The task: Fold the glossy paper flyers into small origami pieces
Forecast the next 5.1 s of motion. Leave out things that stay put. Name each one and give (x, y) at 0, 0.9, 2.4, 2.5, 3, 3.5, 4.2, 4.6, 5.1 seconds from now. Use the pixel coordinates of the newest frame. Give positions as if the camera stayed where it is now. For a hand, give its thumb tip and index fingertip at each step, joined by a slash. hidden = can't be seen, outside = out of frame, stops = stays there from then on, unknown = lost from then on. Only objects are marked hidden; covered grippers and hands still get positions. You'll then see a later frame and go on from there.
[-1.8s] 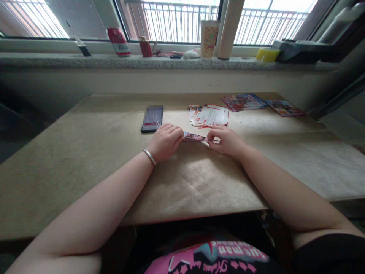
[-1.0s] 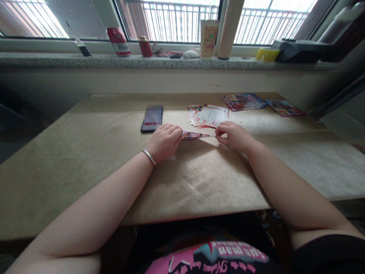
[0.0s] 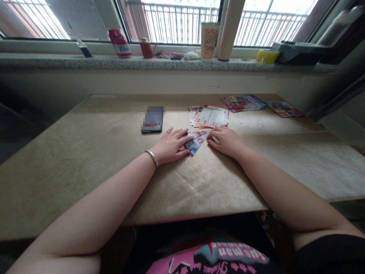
colorful folded glossy flyer: (196, 142) (195, 152) (195, 146) stops
left hand: (189, 151)/(195, 138) (193, 156)/(195, 143) (180, 142)/(183, 138) (180, 142)/(182, 137) (183, 141)/(187, 140) (192, 149)/(195, 139) (192, 151)/(194, 141) (192, 147)/(190, 134) (186, 143)/(193, 140)
right hand: (208, 141)/(208, 141) (200, 153)/(202, 144) (207, 142)/(201, 140) (207, 143)/(201, 139) (207, 143)/(200, 138) (207, 142)/(200, 136) (206, 143)/(196, 138) (202, 143)/(197, 133) (208, 142)/(202, 138)

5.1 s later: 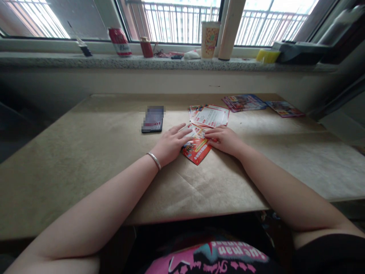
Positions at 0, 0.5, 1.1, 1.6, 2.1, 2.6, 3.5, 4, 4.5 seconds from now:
colorful folded glossy flyer: (196, 145) (196, 146) (194, 141) (192, 135) (192, 135) (192, 134) stops
left hand: (186, 142)/(193, 140) (189, 149)/(192, 139) (189, 158)/(196, 142) (188, 148)/(195, 146) (191, 148)/(187, 149) (186, 140)/(186, 140) (187, 143)/(192, 139) (186, 144)/(188, 142) (185, 142)/(188, 141)
right hand: (208, 142)/(203, 138) (207, 149)/(200, 142) (205, 151)/(199, 143) (205, 148)/(200, 144) (204, 146)/(199, 145) (206, 143)/(203, 141) (203, 140)/(194, 138) (203, 141)/(199, 142) (203, 139)/(197, 140)

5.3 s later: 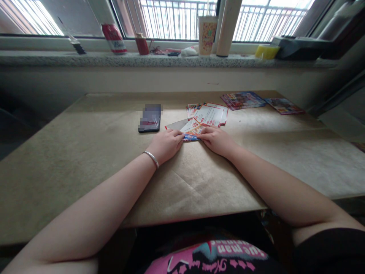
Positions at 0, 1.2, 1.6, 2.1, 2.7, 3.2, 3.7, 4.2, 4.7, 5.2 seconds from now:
left hand: (184, 140)/(184, 138) (184, 142)/(186, 134) (187, 145)/(186, 135) (191, 148)/(190, 136) stops
right hand: (201, 138)/(195, 139) (202, 138)/(195, 140) (203, 137)/(195, 140) (203, 137)/(195, 140) (206, 137)/(199, 138) (207, 137)/(200, 138) (209, 138)/(200, 137) (209, 137)/(202, 139) (216, 137)/(208, 140) (214, 134)/(205, 135)

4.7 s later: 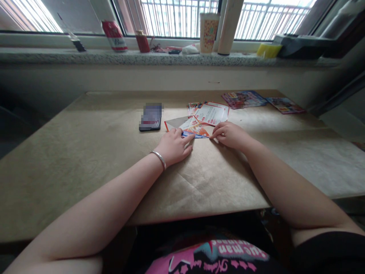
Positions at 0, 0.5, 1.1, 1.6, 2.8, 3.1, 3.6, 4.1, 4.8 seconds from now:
left hand: (192, 147)/(193, 135) (192, 147)/(194, 135) (193, 147)/(196, 136) (189, 146)/(194, 138) (169, 141)/(175, 143) (169, 142)/(173, 144) (168, 142)/(172, 145) (171, 140)/(170, 142) (185, 144)/(185, 144)
right hand: (217, 136)/(209, 139) (215, 132)/(206, 134) (205, 140)/(198, 140) (204, 139)/(200, 140) (205, 140)/(200, 141) (206, 140)/(200, 141) (215, 138)/(210, 140) (217, 137)/(210, 140) (214, 133)/(206, 131)

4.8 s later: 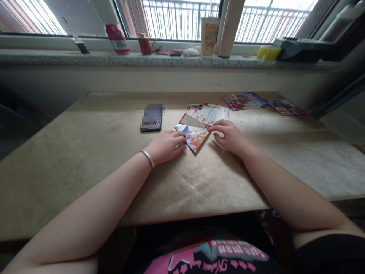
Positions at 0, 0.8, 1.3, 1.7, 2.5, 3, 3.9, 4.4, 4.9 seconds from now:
colorful folded glossy flyer: (193, 135) (196, 138) (196, 140) (196, 138) (197, 137) (200, 137) (202, 137) stops
left hand: (186, 145)/(186, 144) (185, 146)/(190, 140) (186, 149)/(188, 144) (184, 142)/(181, 143) (188, 146)/(187, 148) (189, 151)/(192, 145) (189, 151)/(193, 138) (188, 149)/(197, 142) (191, 153)/(202, 145)
right hand: (214, 134)/(207, 132) (211, 140)/(203, 140) (212, 144)/(202, 143) (206, 147)/(200, 142) (205, 147)/(205, 150) (208, 142)/(211, 146) (209, 136)/(212, 140) (211, 136)/(214, 139) (204, 140)/(206, 142)

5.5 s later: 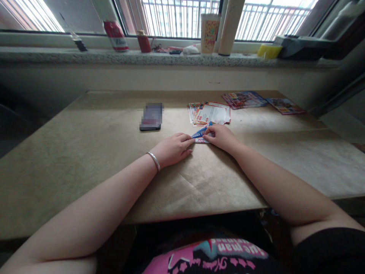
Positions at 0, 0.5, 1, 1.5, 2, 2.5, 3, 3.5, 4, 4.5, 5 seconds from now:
left hand: (191, 151)/(195, 143) (191, 152)/(197, 141) (191, 151)/(196, 143) (193, 153)/(197, 143) (193, 151)/(197, 143) (192, 153)/(195, 144) (192, 153)/(195, 143) (195, 159)/(199, 145) (194, 155)/(198, 146) stops

